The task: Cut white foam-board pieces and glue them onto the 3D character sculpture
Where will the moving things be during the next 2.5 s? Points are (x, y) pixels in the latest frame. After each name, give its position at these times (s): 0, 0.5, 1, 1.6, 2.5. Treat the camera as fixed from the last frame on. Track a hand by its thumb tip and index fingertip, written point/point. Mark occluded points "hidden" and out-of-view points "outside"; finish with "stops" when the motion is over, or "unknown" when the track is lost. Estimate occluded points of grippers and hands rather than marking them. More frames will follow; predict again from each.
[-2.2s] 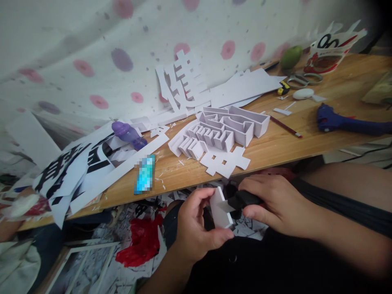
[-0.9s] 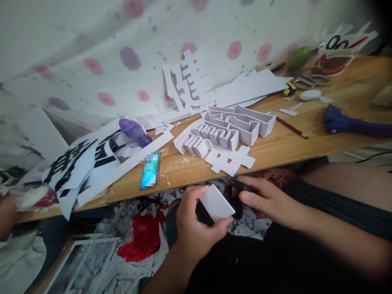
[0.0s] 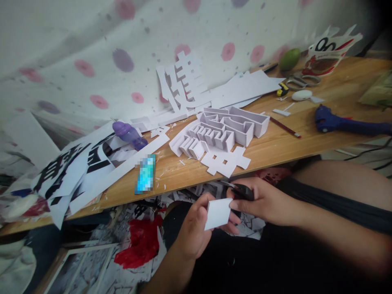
small white foam-board piece: (218, 213) (215, 211) (217, 218) (217, 227) (176, 222)
black utility knife: (241, 190) (236, 201) (235, 201) (233, 210) (219, 191)
left hand: (203, 206)/(221, 212) (227, 235)/(211, 194) (233, 251)/(213, 200) (233, 263)/(211, 205) (155, 221)/(193, 203)
right hand: (227, 206)/(233, 207) (231, 215)/(234, 201) (228, 214)/(236, 200) (231, 227)/(236, 209) (219, 194)/(219, 190)

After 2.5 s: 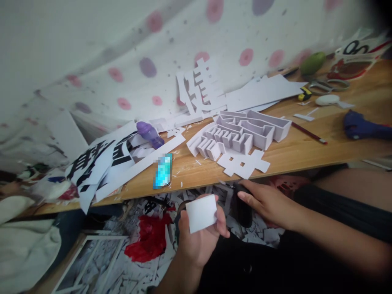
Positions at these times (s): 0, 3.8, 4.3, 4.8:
small white foam-board piece: (202, 213) (201, 194) (228, 190) (218, 189)
black utility knife: (241, 189) (189, 165) stops
left hand: (184, 210)/(216, 198) (205, 194)/(207, 181) (229, 191)/(225, 187) (211, 180)/(218, 191)

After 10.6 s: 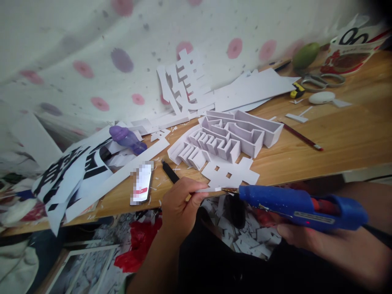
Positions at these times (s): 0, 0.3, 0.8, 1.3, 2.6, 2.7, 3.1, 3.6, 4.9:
small white foam-board piece: (208, 190) (208, 190) (204, 190) (198, 171) (203, 163) stops
blue hot glue gun: (301, 207) (303, 207) (302, 205) (300, 201) (315, 195) (315, 195) (313, 195) (312, 194) (307, 191)
left hand: (204, 190)/(207, 189) (200, 191)/(204, 188) (192, 190)/(195, 189) (189, 176)/(190, 176) (198, 164)/(197, 169) (198, 164)/(197, 168) (197, 163)/(197, 169) (200, 166)/(200, 157) (200, 165)/(203, 157)
right hand: (278, 231)/(261, 206) (282, 230)/(267, 209) (281, 226)/(270, 213) (277, 218)/(273, 214) (287, 212)/(286, 205) (287, 212)/(286, 205) (284, 212)/(284, 204) (284, 213)/(282, 204) (279, 209)/(278, 204)

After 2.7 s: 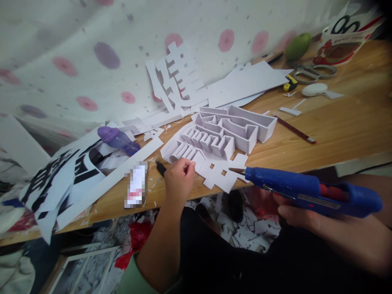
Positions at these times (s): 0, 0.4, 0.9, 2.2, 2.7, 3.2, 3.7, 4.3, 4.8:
blue hot glue gun: (309, 191) (308, 191) (306, 190) (301, 188) (373, 141) (358, 131) (347, 123) stops
left hand: (192, 163)/(191, 168) (191, 163)/(191, 169) (194, 165)/(194, 156) stops
right hand: (282, 209)/(281, 201) (279, 209)/(279, 201) (278, 211)/(276, 201) (274, 207)/(273, 201) (321, 162)/(330, 160) unknown

